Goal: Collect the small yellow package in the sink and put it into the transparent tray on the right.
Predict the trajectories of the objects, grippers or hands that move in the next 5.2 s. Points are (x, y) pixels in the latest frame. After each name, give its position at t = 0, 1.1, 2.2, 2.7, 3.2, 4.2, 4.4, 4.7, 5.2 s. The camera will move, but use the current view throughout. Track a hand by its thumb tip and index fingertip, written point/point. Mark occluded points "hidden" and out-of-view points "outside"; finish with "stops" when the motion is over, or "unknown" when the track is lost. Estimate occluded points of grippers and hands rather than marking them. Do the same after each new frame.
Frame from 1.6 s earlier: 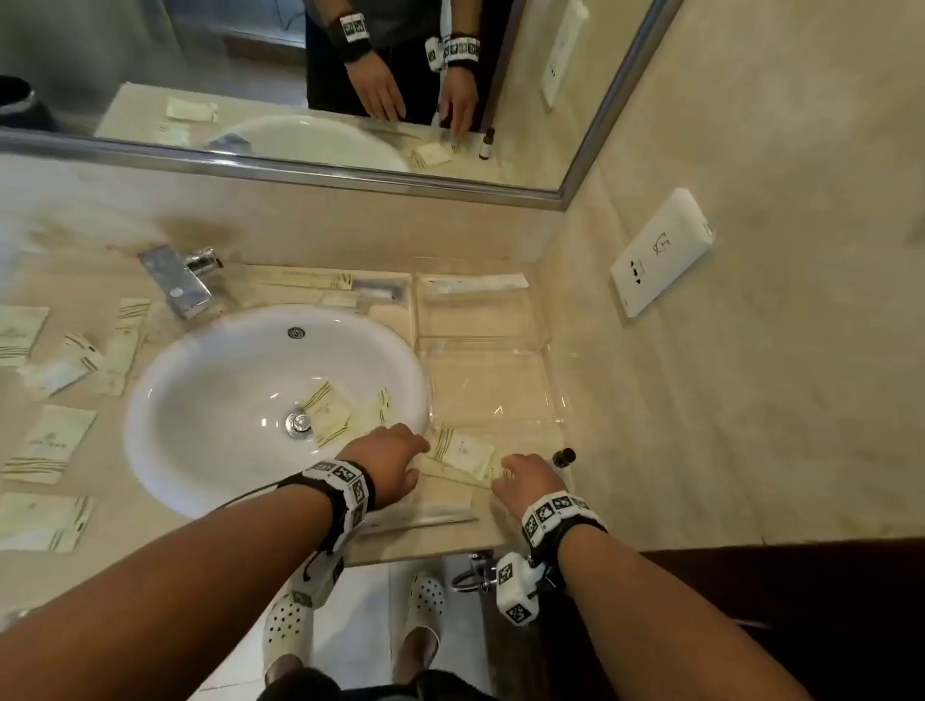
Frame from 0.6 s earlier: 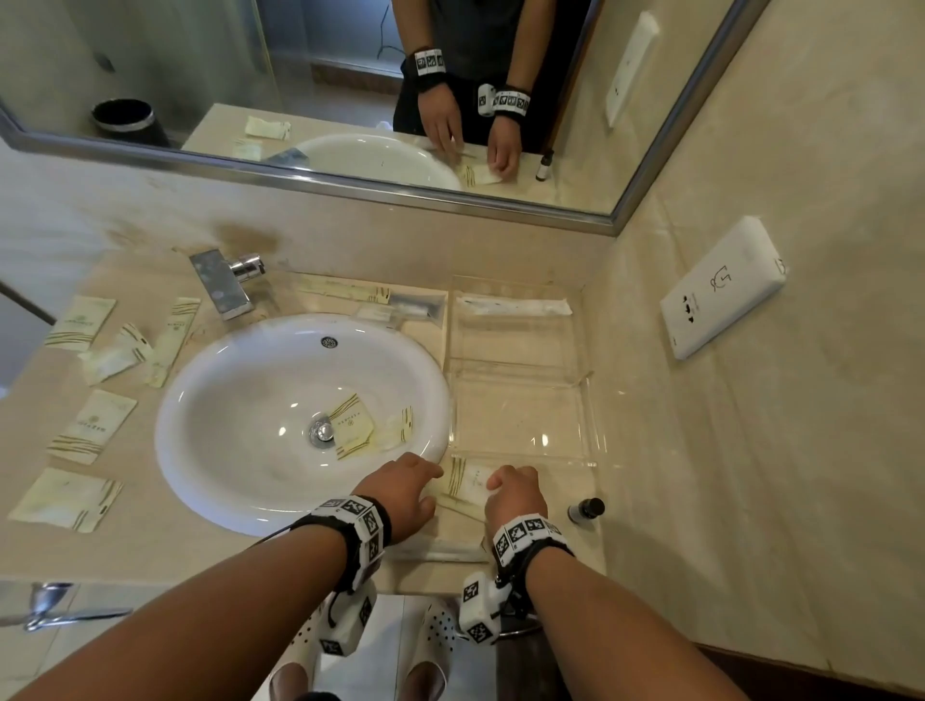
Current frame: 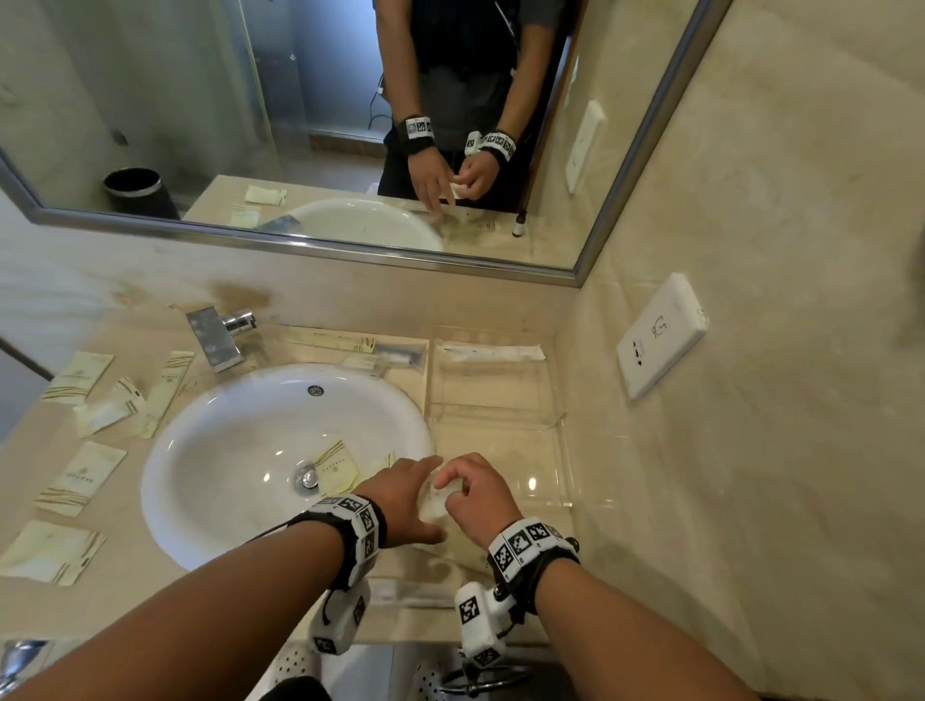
small yellow striped packet: (435, 499) (459, 433) (457, 422) (452, 417) (428, 410) stops
small yellow striped packet: (382, 463) (382, 463) (382, 463) (382, 463) (382, 463) (357, 471) (358, 479) (353, 490) (346, 490)
left hand: (446, 537)/(441, 456) (416, 457)/(431, 429) (444, 482)/(454, 447) (442, 479)/(448, 441) (370, 411)/(370, 380) (298, 447)/(300, 440) (300, 443)/(302, 433) (298, 445)/(301, 438) (289, 420)/(291, 409)
right hand: (455, 501)/(436, 492) (501, 447)/(494, 432) (477, 452)/(473, 431) (472, 448)/(465, 428) (429, 418)/(425, 395) (364, 478)/(373, 460) (380, 482)/(382, 459) (373, 479)/(378, 468) (357, 480)/(365, 475)

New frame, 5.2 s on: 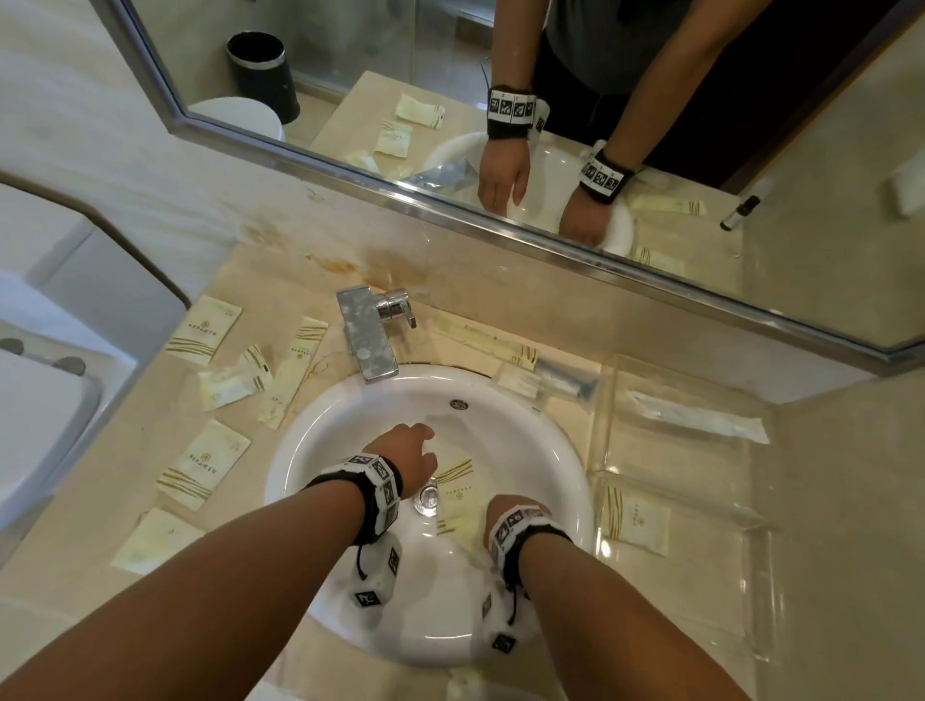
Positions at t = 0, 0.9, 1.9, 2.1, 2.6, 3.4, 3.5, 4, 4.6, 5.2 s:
small yellow striped packet: (458, 497) (447, 499) (484, 442) (493, 430) (549, 464) (592, 503) (605, 501) (677, 444) (667, 440) (690, 469)
small yellow striped packet: (476, 538) (423, 436) (433, 475) (490, 502) (553, 496) (600, 522) (613, 520) (693, 454) (681, 448) (705, 482)
left hand: (432, 450)/(430, 426) (405, 424)/(402, 423) (416, 453)/(425, 450) (458, 454)/(476, 460) (576, 461)/(543, 452) (579, 510)/(569, 500) (586, 503)/(578, 499) (669, 449)/(657, 426) (662, 442)/(647, 414) (672, 460)/(647, 446)
right hand: (494, 535)/(497, 522) (450, 495)/(470, 488) (484, 459)/(476, 448) (500, 458)/(493, 437) (548, 483)/(546, 472) (612, 528)/(604, 501) (622, 524)/(621, 505) (700, 460)/(697, 429) (687, 459)/(686, 432) (708, 480)/(718, 485)

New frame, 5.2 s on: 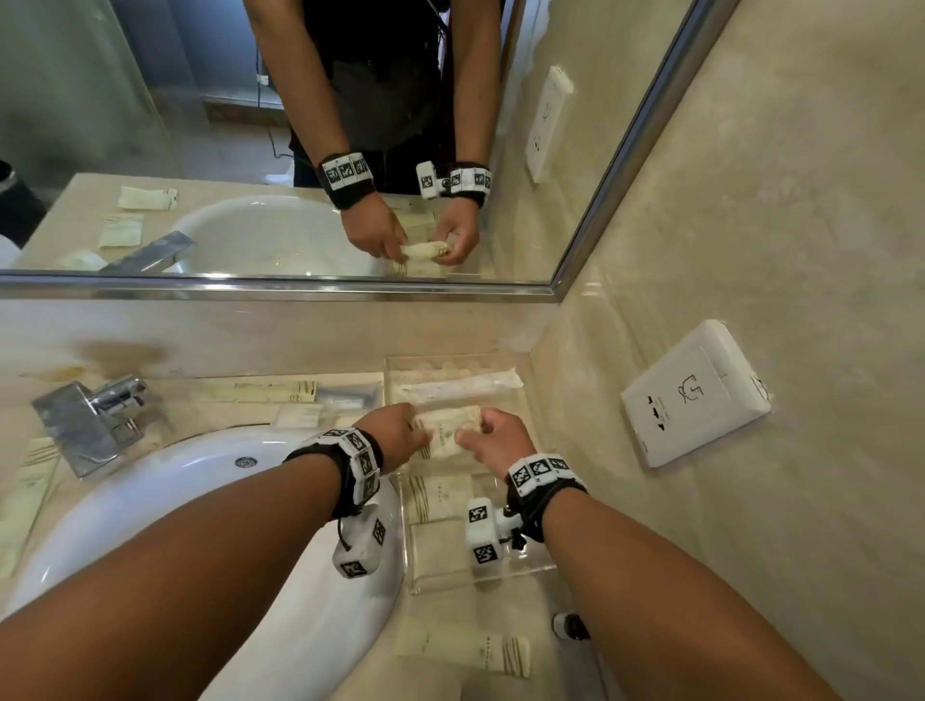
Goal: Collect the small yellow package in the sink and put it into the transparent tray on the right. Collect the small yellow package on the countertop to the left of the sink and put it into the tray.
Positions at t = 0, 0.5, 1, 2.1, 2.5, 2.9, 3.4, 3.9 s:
small yellow striped packet: (448, 431) (443, 496) (434, 490) (425, 498) hidden hidden hidden hidden
small yellow striped packet: (448, 437) (443, 501) (434, 494) hidden hidden hidden hidden hidden
left hand: (430, 429)/(413, 426) (405, 495)/(408, 481) (426, 572)/(434, 539) (360, 509)/(370, 480) (247, 472)/(257, 441) (250, 454)/(260, 421) (270, 439)/(282, 412) (278, 438)/(296, 416)
right hand: (460, 434)/(465, 434) (466, 503)/(467, 503) (462, 493)/(469, 485) (443, 473)/(442, 464) (350, 449)/(350, 435) (315, 457)/(316, 446) (330, 421)/(332, 389) (339, 418)/(341, 386)

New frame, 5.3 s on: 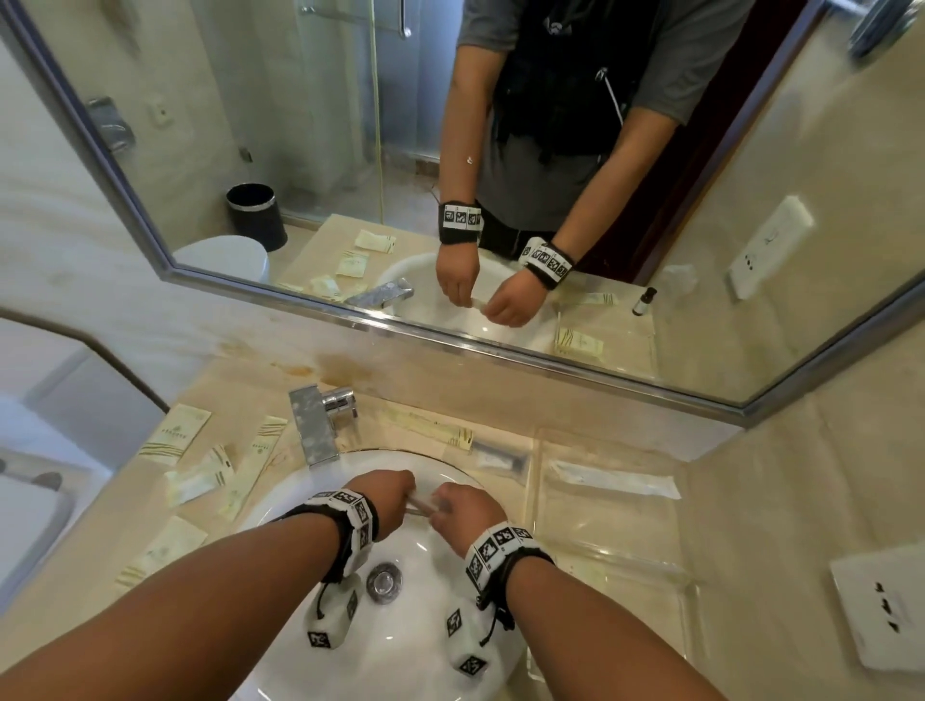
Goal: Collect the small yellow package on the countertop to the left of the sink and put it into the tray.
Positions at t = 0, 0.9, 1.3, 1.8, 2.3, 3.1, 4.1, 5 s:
small packet with pink stick: (422, 504) (319, 542) (200, 512) (151, 562) (143, 578) (159, 581) (136, 555) (166, 557)
small yellow logo packet: (162, 551) (162, 551) (162, 551) (162, 551) (162, 558) (163, 571) (145, 560) (173, 562)
small pale yellow packet: hidden (77, 658) (77, 658) (77, 658) (77, 658) (86, 657) (89, 572) (126, 568)
left hand: (397, 500)/(411, 486) (283, 551)/(298, 538) (169, 518)/(183, 511) (91, 554)/(98, 536) (93, 595)/(114, 565) (96, 638)/(114, 613) (114, 562)/(134, 538) (146, 580)/(134, 558)
right hand: (437, 512)/(431, 503) (334, 543)/(330, 543) (218, 518)/(221, 524) (177, 536)/(182, 526) (167, 561)/(148, 536) (171, 567)/(181, 547) (156, 543)/(149, 526) (180, 567)/(179, 542)

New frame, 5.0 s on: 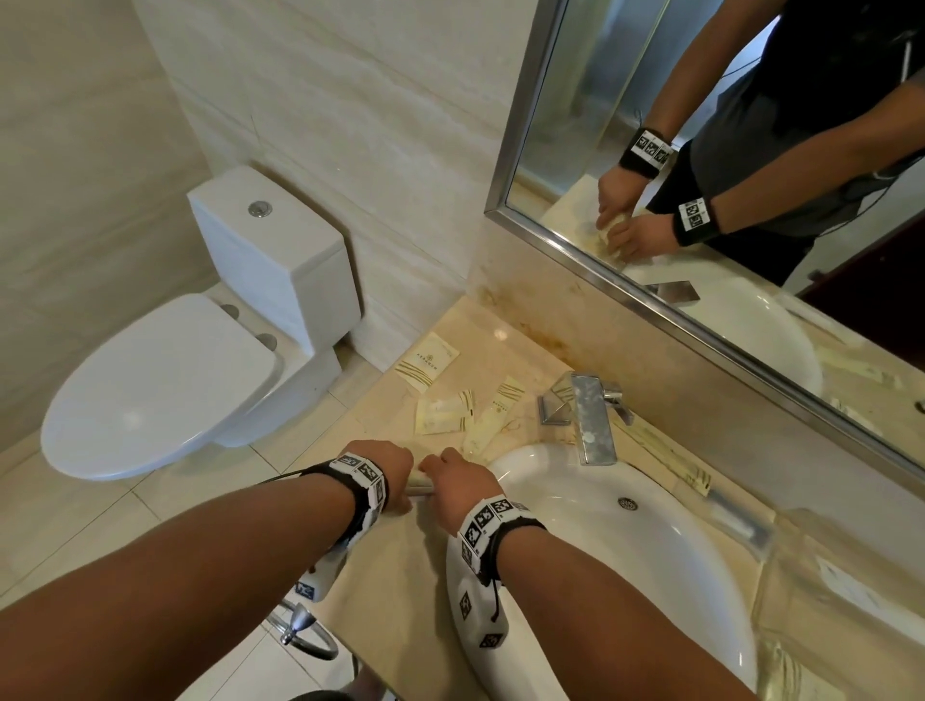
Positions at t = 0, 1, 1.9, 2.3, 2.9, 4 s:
small packet with pink stick: (419, 483) (416, 481) (598, 567) (738, 666) outside outside
small yellow logo packet: (419, 487) (417, 484) (627, 598) outside outside hidden
small pale yellow packet: (416, 491) (415, 487) (589, 568) (722, 663) outside hidden
left hand: (405, 499)/(393, 471) (401, 482)/(395, 473) (606, 606)/(595, 595) outside outside outside
right hand: (432, 498)/(429, 472) (441, 493)/(433, 468) (621, 613)/(624, 584) outside/(800, 698) outside outside

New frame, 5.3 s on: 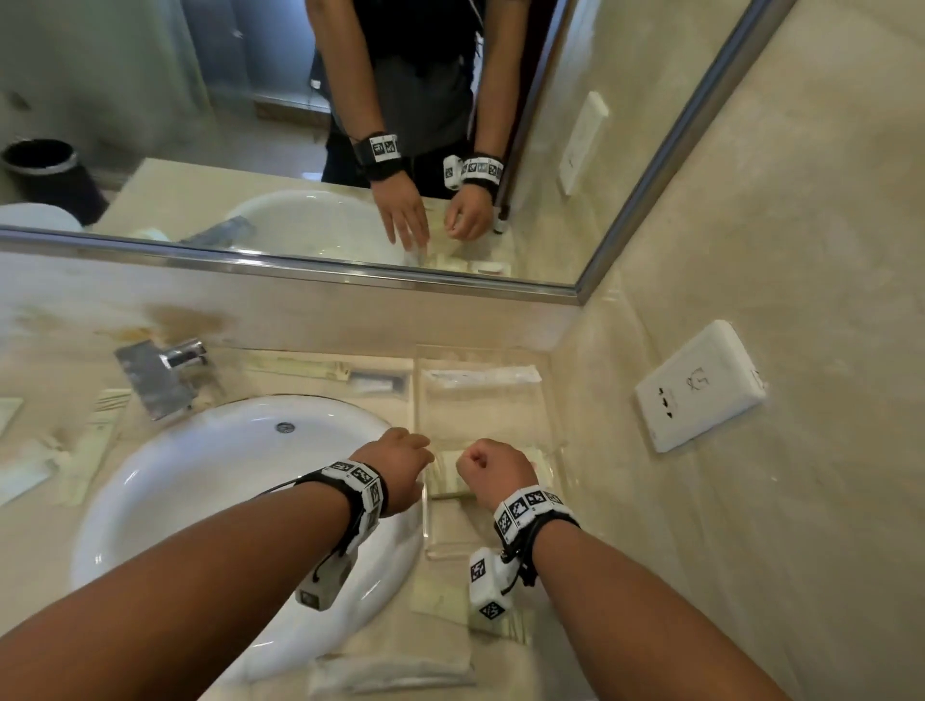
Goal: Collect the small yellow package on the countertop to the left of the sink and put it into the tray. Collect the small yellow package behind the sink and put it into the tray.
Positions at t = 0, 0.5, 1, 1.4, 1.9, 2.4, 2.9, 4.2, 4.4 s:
crumpled yellow packet: (29, 473) (29, 473) (29, 473) (29, 473) (12, 482) outside (15, 428) (316, 450) (369, 458)
small yellow logo packet: (7, 413) (7, 413) (7, 413) (7, 413) (5, 420) (4, 434) outside (319, 444) (369, 452)
left hand: (420, 479)/(431, 452) (190, 476)/(211, 442) outside outside outside outside outside (296, 425)/(296, 447) (357, 467)/(362, 434)
right hand: (465, 461)/(464, 472) (201, 462)/(219, 475) outside/(7, 488) outside/(2, 468) (21, 463)/(18, 444) outside/(4, 447) outside (336, 433)/(337, 423) (388, 444)/(388, 434)

